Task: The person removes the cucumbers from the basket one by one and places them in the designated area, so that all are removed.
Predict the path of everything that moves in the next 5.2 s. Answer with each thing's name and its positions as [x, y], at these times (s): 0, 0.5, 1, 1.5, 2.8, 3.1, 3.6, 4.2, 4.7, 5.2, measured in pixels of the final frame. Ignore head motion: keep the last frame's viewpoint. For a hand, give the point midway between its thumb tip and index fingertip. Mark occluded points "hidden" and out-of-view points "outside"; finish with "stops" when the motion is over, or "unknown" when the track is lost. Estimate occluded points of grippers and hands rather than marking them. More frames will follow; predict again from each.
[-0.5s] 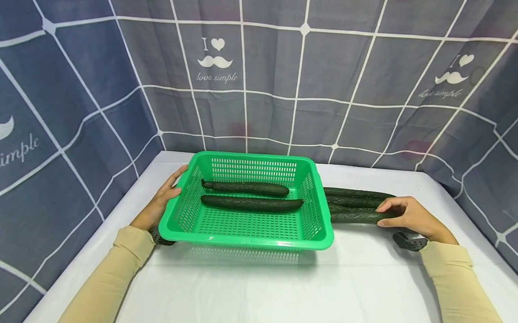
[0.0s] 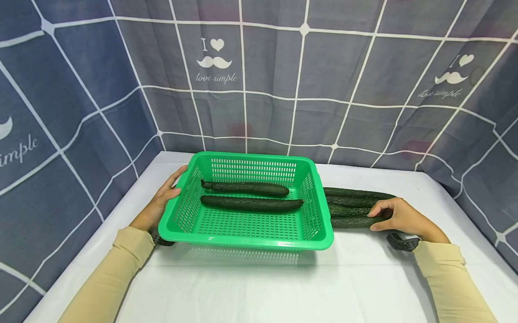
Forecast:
dark green cucumber: [364, 222] [362, 225] [363, 226] [365, 238] stops
right hand: [371, 226] [369, 228] [369, 221] [359, 213] [327, 193] [317, 188] [297, 181] [280, 174] [267, 174] [256, 176]

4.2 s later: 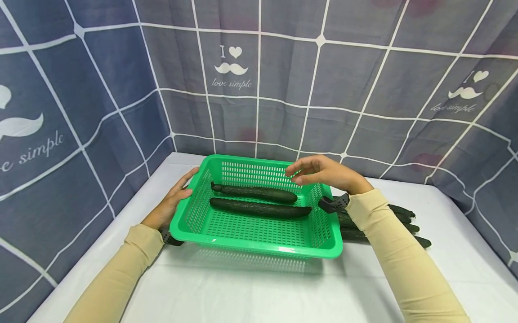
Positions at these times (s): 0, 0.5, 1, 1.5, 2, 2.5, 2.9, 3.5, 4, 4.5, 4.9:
right hand: [290, 179] [277, 179] [266, 181] [259, 182] [257, 190] [258, 200] [259, 205] [260, 210] stops

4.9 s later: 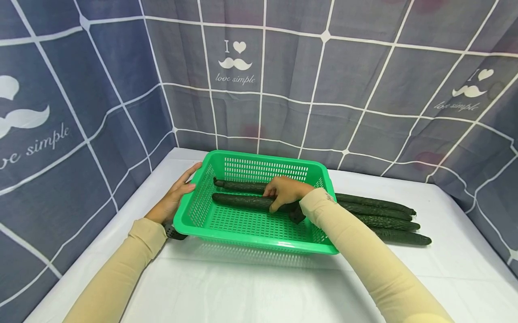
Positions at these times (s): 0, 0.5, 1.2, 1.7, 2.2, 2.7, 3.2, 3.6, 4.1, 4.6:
long straight green cucumber: [261, 204] [262, 194] [261, 188] [263, 181] [272, 174] [285, 177] [302, 185] [315, 196] [332, 208] [343, 214]
right hand: [265, 206] [267, 196] [271, 190] [278, 183] [292, 178] [306, 182] [324, 192] [338, 202] [352, 214] [363, 222]

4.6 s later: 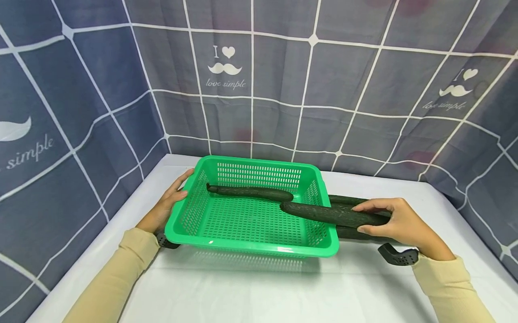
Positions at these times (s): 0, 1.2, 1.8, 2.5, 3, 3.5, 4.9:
long straight green cucumber: [336, 216] [378, 228] [390, 238] [380, 245] [376, 244] [375, 245] [373, 252]
right hand: [356, 223] [397, 237] [414, 248] [389, 251] [383, 252] [382, 253] [381, 232]

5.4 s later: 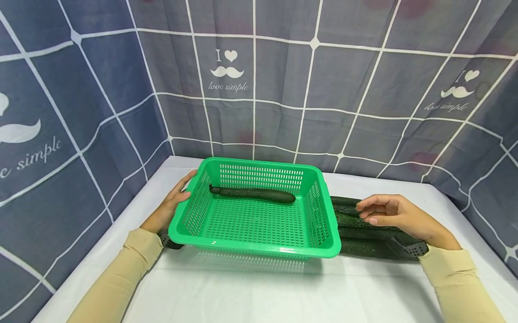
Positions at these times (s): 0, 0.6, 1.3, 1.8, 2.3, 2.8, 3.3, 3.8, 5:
right hand: [364, 217] [347, 204] [320, 187] [296, 180] [283, 174] [271, 175] [262, 175] [258, 182] [256, 197]

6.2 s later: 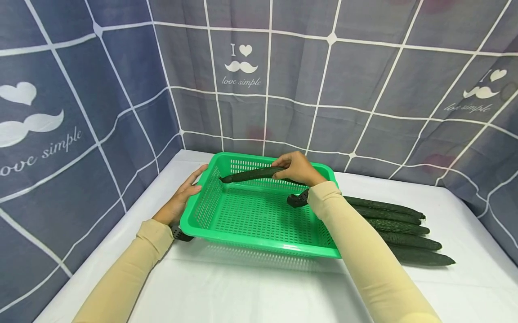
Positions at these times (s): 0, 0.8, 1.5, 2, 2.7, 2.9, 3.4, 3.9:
slim curved cucumber with stem: [261, 173] [266, 162] [283, 160] [302, 169] [331, 189] [339, 194] [354, 210] [371, 225]
right hand: [270, 173] [281, 162] [303, 160] [326, 169] [356, 191] [363, 197] [379, 213] [397, 229]

